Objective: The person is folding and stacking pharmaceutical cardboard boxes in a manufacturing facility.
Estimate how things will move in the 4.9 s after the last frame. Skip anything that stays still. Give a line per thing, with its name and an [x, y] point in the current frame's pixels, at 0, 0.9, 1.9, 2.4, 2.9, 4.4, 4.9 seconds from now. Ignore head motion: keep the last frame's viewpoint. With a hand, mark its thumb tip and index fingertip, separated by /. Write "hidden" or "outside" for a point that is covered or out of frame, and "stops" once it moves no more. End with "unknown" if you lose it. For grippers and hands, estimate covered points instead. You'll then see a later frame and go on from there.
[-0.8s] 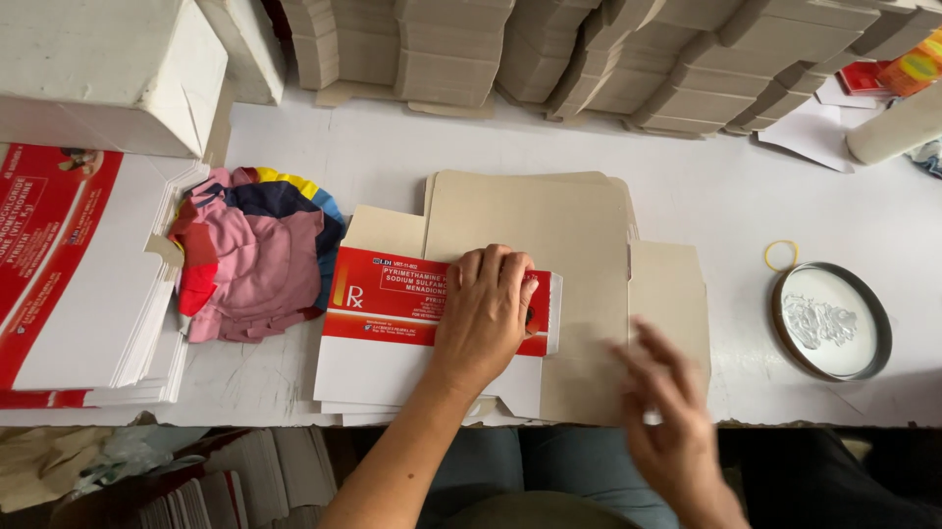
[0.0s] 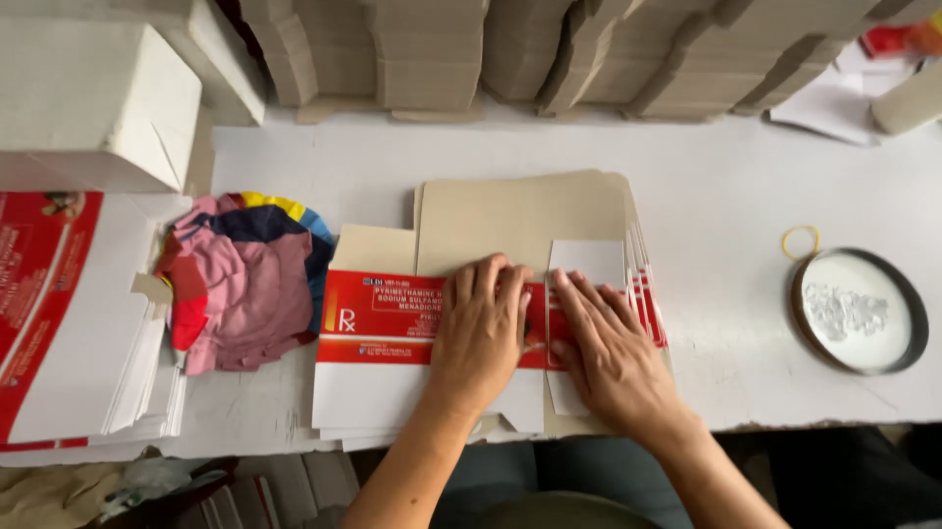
left hand: [527, 299]/[521, 274] [547, 296]/[527, 277] [559, 329]/[555, 274] [537, 304]/[528, 257] [533, 313]/[529, 247] outside [273, 242]/[256, 219]
right hand: [559, 337]/[560, 275] [527, 400]/[572, 266] [563, 340]/[584, 273] [517, 397]/[567, 276] [546, 334]/[585, 253] unknown

